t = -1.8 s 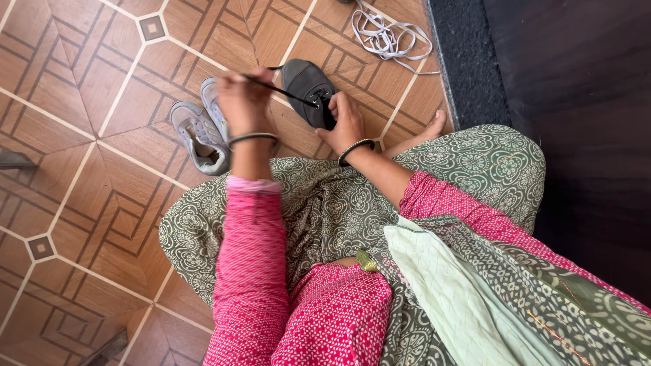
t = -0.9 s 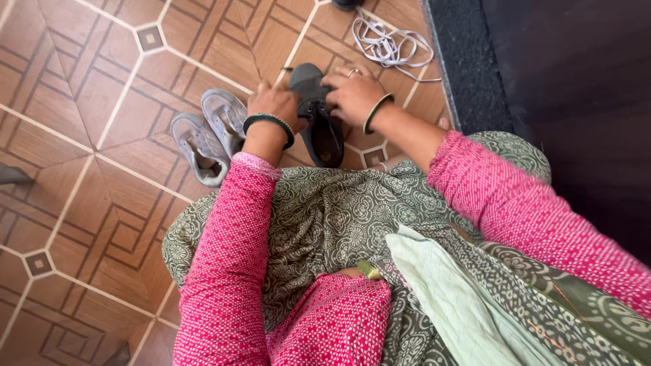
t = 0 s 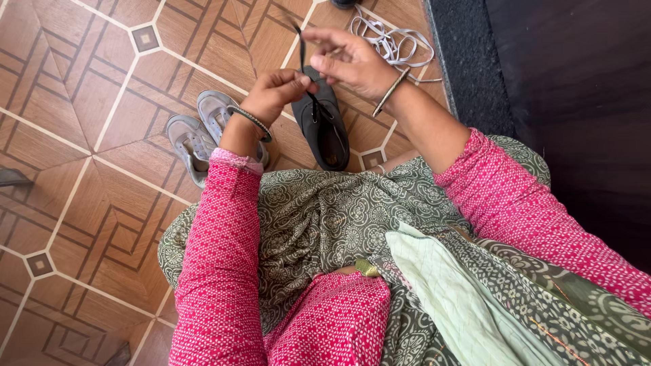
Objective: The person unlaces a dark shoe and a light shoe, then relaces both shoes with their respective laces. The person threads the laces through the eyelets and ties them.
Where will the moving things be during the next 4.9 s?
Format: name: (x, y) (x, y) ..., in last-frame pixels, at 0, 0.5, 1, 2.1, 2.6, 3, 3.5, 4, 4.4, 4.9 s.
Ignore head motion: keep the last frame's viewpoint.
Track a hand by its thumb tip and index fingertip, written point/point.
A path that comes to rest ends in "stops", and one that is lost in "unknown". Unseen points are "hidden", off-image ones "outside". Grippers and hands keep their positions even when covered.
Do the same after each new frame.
dark canvas shoe: (322, 122) (322, 122) (322, 122) (322, 122) (322, 122) (322, 122) (316, 89) (321, 94) (316, 100) (313, 104)
black shoelace: (304, 69) (307, 94) (307, 80) (305, 100) (310, 91) (313, 91) (316, 83) (311, 71) (311, 69) (315, 86)
left hand: (306, 81)/(313, 86) (287, 83)/(296, 74) (310, 93)/(309, 86) (301, 86)/(303, 91) (288, 92)/(281, 91) (268, 76)/(266, 80) (297, 46)/(303, 57) (304, 70)/(307, 63) (303, 72)/(304, 61) (312, 93)/(302, 76)
right hand: (318, 65)/(310, 42) (322, 96)/(322, 88) (311, 91)/(312, 85) (309, 111)/(317, 95) (347, 82)/(347, 82) (359, 88)/(352, 64) (326, 88)/(328, 83) (318, 64)/(319, 74) (319, 62)/(314, 60) (317, 89)/(318, 75)

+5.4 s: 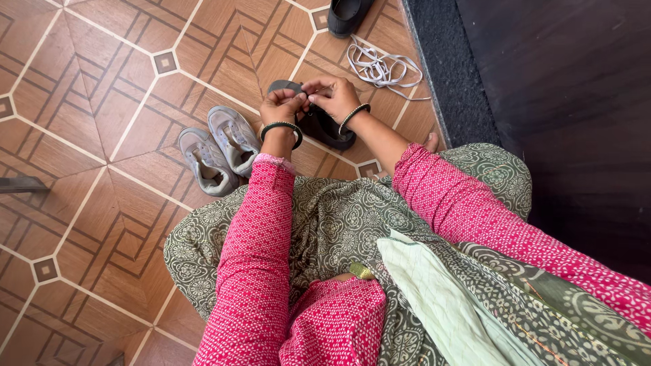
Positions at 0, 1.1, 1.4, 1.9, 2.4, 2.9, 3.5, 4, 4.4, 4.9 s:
dark canvas shoe: (315, 119) (315, 119) (315, 119) (304, 109) (302, 117) (294, 53) outside outside outside outside
light grey sneaker: (207, 162) (207, 162) (207, 162) (207, 162) (207, 162) (207, 162) (207, 162) (206, 116) (262, 97) (266, 58)
light grey sneaker: (235, 139) (235, 139) (235, 139) (235, 139) (235, 139) (235, 139) (235, 139) (235, 139) (293, 85) (326, 35)
white shoelace: (384, 67) (384, 67) (384, 67) (384, 67) (384, 67) (384, 67) (384, 67) (384, 67) (384, 67) outside
white shoelace: (375, 68) (375, 68) (375, 68) (375, 68) (375, 68) (375, 68) (375, 68) (375, 68) (375, 68) (382, 8)
left hand: (301, 94)/(295, 92) (303, 89)/(298, 86) (300, 88)/(295, 86) (278, 104)/(273, 101) (280, 109)/(263, 102) (311, 85)/(287, 68) outside (205, 109)/(180, 113) (274, 108)/(246, 83) (344, 85)/(339, 73)
right hand: (312, 98)/(308, 89) (312, 102)/(311, 89) (308, 103)/(309, 94) (337, 100)/(339, 92) (330, 124)/(337, 95) (319, 83)/(325, 79) (312, 2)/outside (272, 97)/(262, 85) (301, 126)/(295, 108) (388, 21)/(390, 11)

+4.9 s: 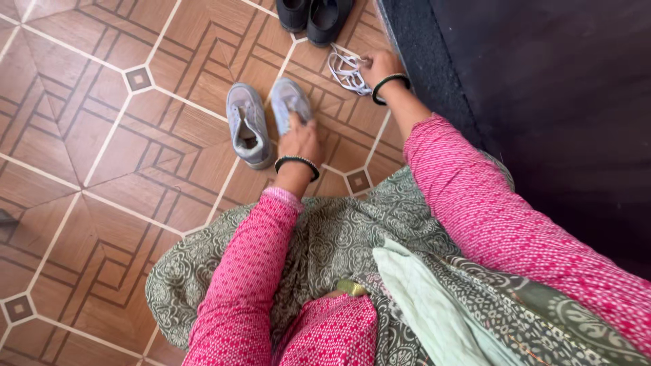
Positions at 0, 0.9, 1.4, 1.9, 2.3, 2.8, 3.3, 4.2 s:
light grey sneaker: (291, 112) (288, 154) (288, 154) (288, 154) (291, 148) stops
white shoelace: (353, 71) (299, 128) (359, 202) (386, 219) (259, 191) (254, 190) (332, 217) (295, 200)
white shoelace: (348, 75) (317, 130) stops
left hand: (318, 140)/(313, 128) (286, 108)/(294, 102) (265, 106)/(261, 110) (330, 157)/(336, 146) (285, 133)/(284, 129) (290, 136)/(288, 132) (292, 137)/(291, 129) (291, 135)/(285, 129)
right hand: (360, 67)/(361, 58) (400, 52)/(379, 73) unknown

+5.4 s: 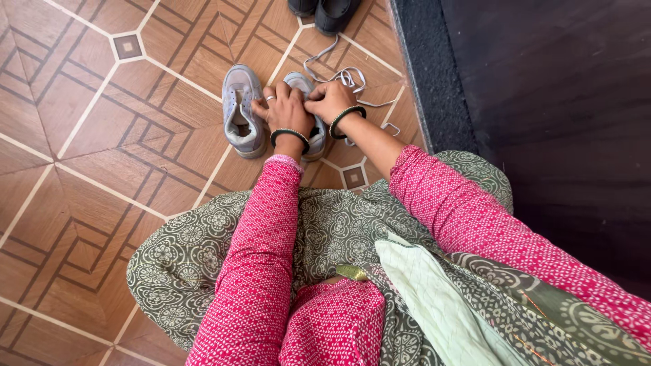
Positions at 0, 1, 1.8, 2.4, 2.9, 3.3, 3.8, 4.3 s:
light grey sneaker: (308, 114) (308, 122) (299, 116) (304, 127) (304, 127) (304, 128) (313, 141) (305, 143)
white shoelace: (378, 129) (376, 124) (374, 127) (346, 130) (336, 123) (326, 107) (302, 84) (323, 98)
left hand: (302, 103)/(300, 99) (295, 113)/(289, 111) (303, 145)/(299, 142) (306, 141)/(301, 141) (348, 159)/(341, 154) (309, 139)/(286, 125) (293, 143)/(298, 130) (318, 155)/(297, 147)
right hand: (308, 104)/(313, 100) (301, 107)/(311, 102) (306, 103)/(310, 101) (354, 121)/(363, 114) (361, 139)/(374, 129) (339, 63)/(337, 69) (295, 103)/(294, 82) (318, 119)/(319, 109)

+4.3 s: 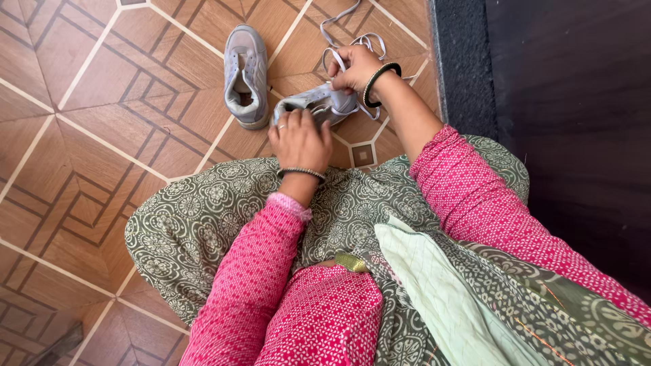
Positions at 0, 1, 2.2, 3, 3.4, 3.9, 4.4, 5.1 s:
light grey sneaker: (315, 107) (309, 110) (317, 109) (320, 108) (320, 107) (313, 113) (312, 114) (284, 113)
white shoelace: (337, 63) (316, 74) (316, 88) (312, 79) (308, 84) (297, 111) (238, 121) (273, 104)
left hand: (327, 123)/(306, 112) (345, 129)/(328, 103) (309, 104)/(307, 95) (316, 100)/(302, 88) (314, 103)/(300, 91) (262, 127)/(257, 116) (111, 179)/(106, 161) (283, 136)/(264, 121)
right hand: (330, 86)/(332, 75) (328, 83)/(312, 67) (327, 83)/(310, 70) (317, 92)/(310, 70) (333, 120)/(317, 79) (336, 122)/(328, 78) (335, 118)/(330, 80) (297, 88)/(300, 96)

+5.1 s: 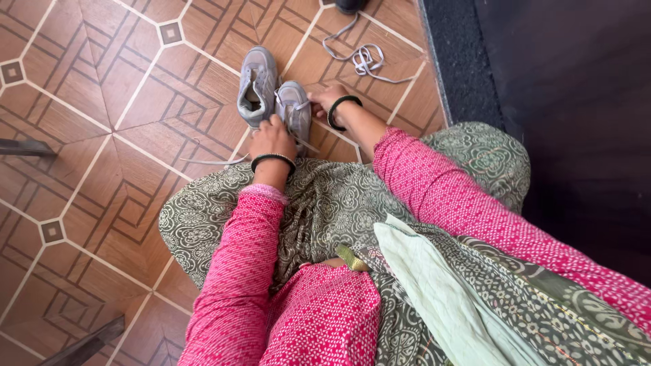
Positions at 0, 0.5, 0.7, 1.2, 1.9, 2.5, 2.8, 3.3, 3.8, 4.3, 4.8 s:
light grey sneaker: (294, 116) (299, 114) (298, 113) (311, 112) (310, 117) (323, 114) (325, 56) (324, 50) (329, 65) (326, 79) (323, 74)
white shoelace: (285, 108) (292, 93) (294, 97) (316, 116) (311, 113) (326, 89) (328, 44) (326, 68) (332, 75) (334, 84) (320, 84)
left hand: (295, 138)/(276, 126) (288, 131)/(280, 129) (283, 129)/(283, 130) (311, 161)/(311, 163) (295, 107)/(279, 93) (311, 75)/(292, 62) (350, 103)/(305, 53) (335, 81)/(309, 53) (334, 100)/(315, 60) (313, 98)/(311, 102) (315, 118)/(313, 123)
right hand: (308, 90)/(311, 97) (302, 67)/(297, 59) (308, 98)/(310, 89) (313, 123)/(317, 114) (325, 121)/(325, 107) (328, 72)/(329, 80) (340, 31)/(341, 44) (322, 102)/(325, 104) (322, 113)/(335, 113) (334, 109)/(318, 34) (324, 99)/(318, 21)

